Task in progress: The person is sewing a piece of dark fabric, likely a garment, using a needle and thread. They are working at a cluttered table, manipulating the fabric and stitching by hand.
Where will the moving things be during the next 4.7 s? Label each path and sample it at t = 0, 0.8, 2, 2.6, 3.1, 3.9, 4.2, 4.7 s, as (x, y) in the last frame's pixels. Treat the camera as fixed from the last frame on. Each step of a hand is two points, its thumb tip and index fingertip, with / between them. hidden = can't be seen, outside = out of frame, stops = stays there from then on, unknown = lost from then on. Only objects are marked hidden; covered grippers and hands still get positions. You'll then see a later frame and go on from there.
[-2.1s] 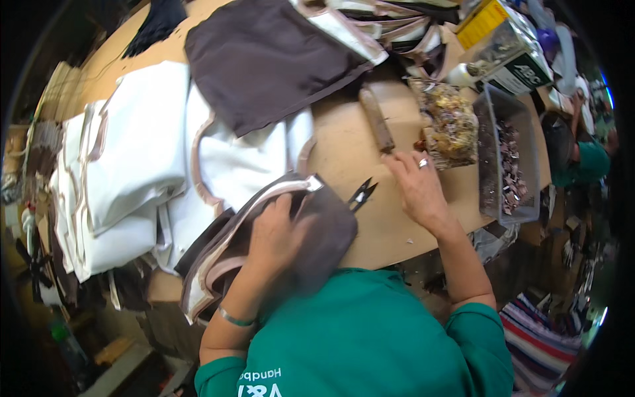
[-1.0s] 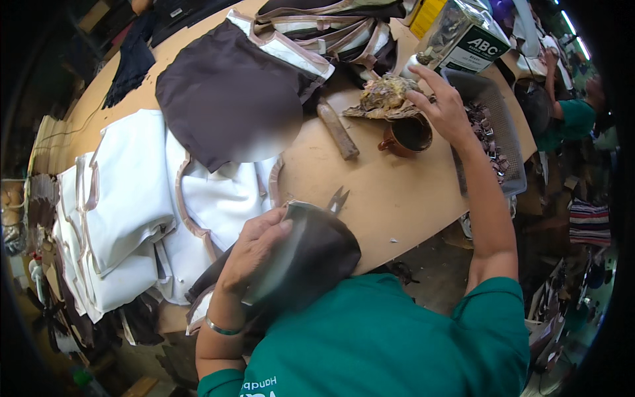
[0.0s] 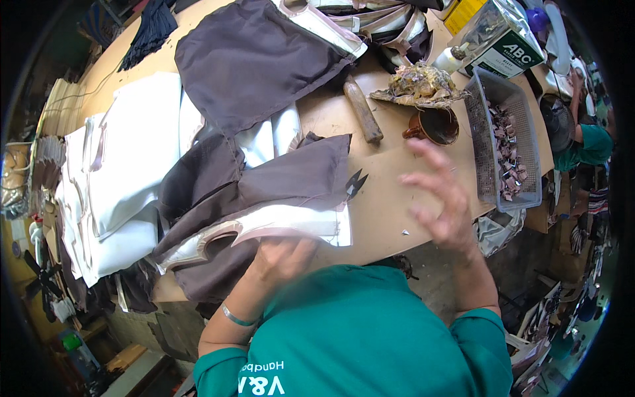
brown bag lining with white and pink trim: (253, 203) (253, 204) (333, 247) (305, 226) (306, 227) (311, 226) (312, 223) (328, 178)
left hand: (305, 239)/(313, 229) (315, 236)/(325, 222) (317, 249)/(309, 228) (329, 188)/(347, 171) (323, 203)/(343, 168) (317, 201)/(339, 169) (310, 203)/(332, 169) (301, 244)/(301, 230)
right hand: (409, 210)/(405, 183) (340, 247)/(333, 229) (432, 159)/(440, 132) (343, 228)/(345, 168) (332, 217)/(344, 155) (350, 209)/(357, 154) (353, 192)/(354, 144) (414, 91)/(430, 35)

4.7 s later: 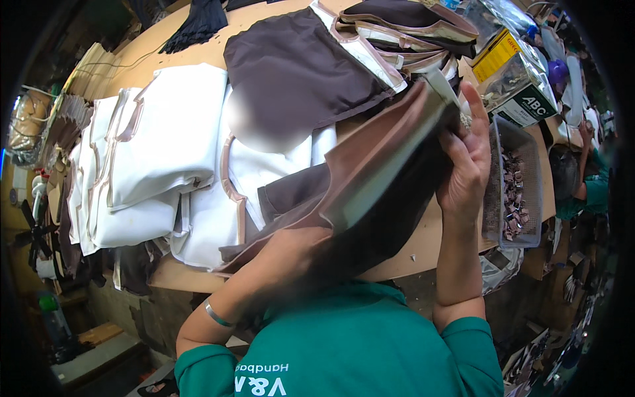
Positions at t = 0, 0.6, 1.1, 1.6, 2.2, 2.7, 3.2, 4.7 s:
brown bag lining with white and pink trim: (362, 194) (314, 122) (316, 135) (321, 135) (316, 129) (317, 128) (319, 128) (324, 132)
left hand: (322, 251)/(325, 239) (219, 111)/(247, 102) (306, 219)/(301, 203) (326, 197)/(325, 182) (333, 186)/(333, 169) (330, 185)/(329, 171) (342, 198)/(331, 175) (327, 189)/(330, 179)
right hand: (444, 132)/(461, 86) (446, 187)/(461, 164) (459, 197)/(465, 181) (362, 236)/(357, 215) (358, 229)/(346, 205) (375, 196)/(378, 164) (364, 219)/(362, 192) (356, 239)/(359, 242)

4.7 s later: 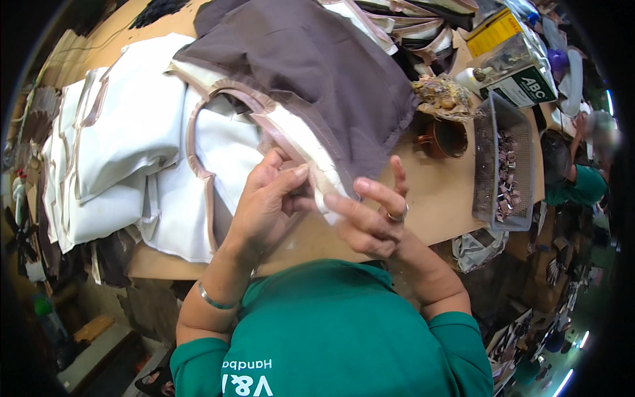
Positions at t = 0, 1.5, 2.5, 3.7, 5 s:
brown bag lining with white and pink trim: (298, 97) (303, 94) (297, 113) (305, 111) (297, 117)
left hand: (302, 163)/(306, 151) (304, 158)/(307, 146) (344, 170)/(341, 171) (365, 195)/(362, 164) (358, 201)/(356, 176)
right hand: (337, 221)/(340, 225) (348, 224)/(339, 217) (378, 186)/(386, 163) (393, 196)/(405, 170) (379, 202)/(371, 179)

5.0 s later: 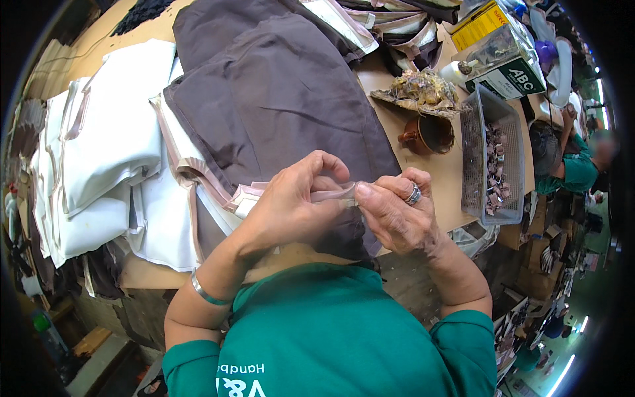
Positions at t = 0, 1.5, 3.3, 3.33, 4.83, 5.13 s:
brown bag lining with white and pink trim: (278, 119) (269, 120) (279, 131) (279, 131) (286, 116) (308, 116)
left hand: (344, 203)/(341, 177) (344, 209)/(341, 180) (316, 220)/(320, 213) (317, 220)/(321, 212) (337, 193)/(336, 181) (347, 194)/(352, 185)
right hand: (365, 204)/(356, 182) (364, 189)/(346, 155) (339, 213)/(350, 147) (339, 213)/(350, 148) (364, 185)/(382, 145) (363, 183)/(375, 143)

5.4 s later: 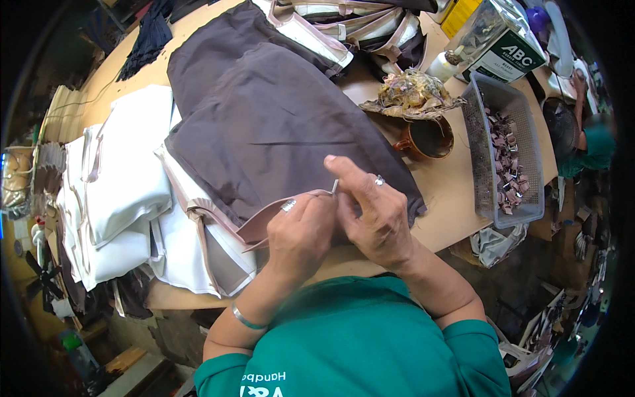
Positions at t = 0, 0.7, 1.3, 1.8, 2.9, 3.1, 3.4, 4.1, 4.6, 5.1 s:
brown bag lining with white and pink trim: (283, 147) (280, 141) (272, 143) (275, 144) (284, 150) (281, 150) (270, 151) (256, 152) (280, 159) (118, 178)
left hand: (328, 212)/(329, 203) (311, 199)/(309, 192) (303, 191)/(319, 193) (300, 178)/(321, 189) (317, 176)/(336, 194) (317, 174)/(341, 195) (306, 172)/(335, 195) (304, 173)/(332, 188) (276, 223)/(266, 198) unknown
right hand: (347, 191)/(335, 157) (325, 182)/(332, 141) (348, 215)/(326, 182) (356, 211)/(339, 180) (426, 180)/(436, 161) (362, 237)/(363, 196) (349, 247)/(351, 191) (338, 227)/(343, 171) (465, 156)/(466, 47) (436, 108)/(430, 59)

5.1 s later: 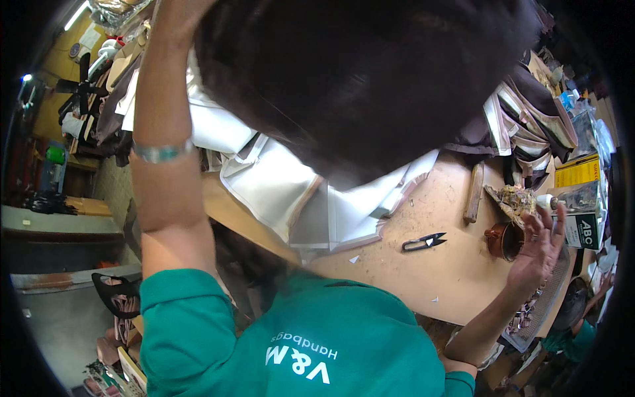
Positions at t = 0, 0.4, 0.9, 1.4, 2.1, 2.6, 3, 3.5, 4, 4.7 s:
brown bag lining with white and pink trim: (357, 74) (315, 71) stops
brown bag lining with white and pink trim: (486, 114) (486, 114) (486, 114) (466, 76) (406, 146) (448, 175) (472, 188) (451, 177) (446, 178) (445, 173)
black thread snips: (424, 242) (424, 242) (424, 242) (424, 242) (429, 243) (457, 255) (474, 251) (452, 256) (454, 257) (455, 262)
left hand: outside (230, 145)/(229, 133) (326, 162)/(329, 145) (422, 55)/(411, 61) (389, 216)/(407, 212) (422, 225)/(431, 219) (448, 233)/(450, 221) (428, 241)/(430, 231) (418, 242)/(431, 236) (421, 241)/(444, 229)
right hand: (544, 232)/(557, 204) (447, 225)/(448, 201) (423, 219)/(435, 191) (463, 248)/(479, 227) (425, 246)/(431, 227) (449, 258)/(470, 239) (460, 245)/(482, 219) (458, 252)/(477, 234) (445, 272)/(458, 244) (448, 253)/(453, 226)

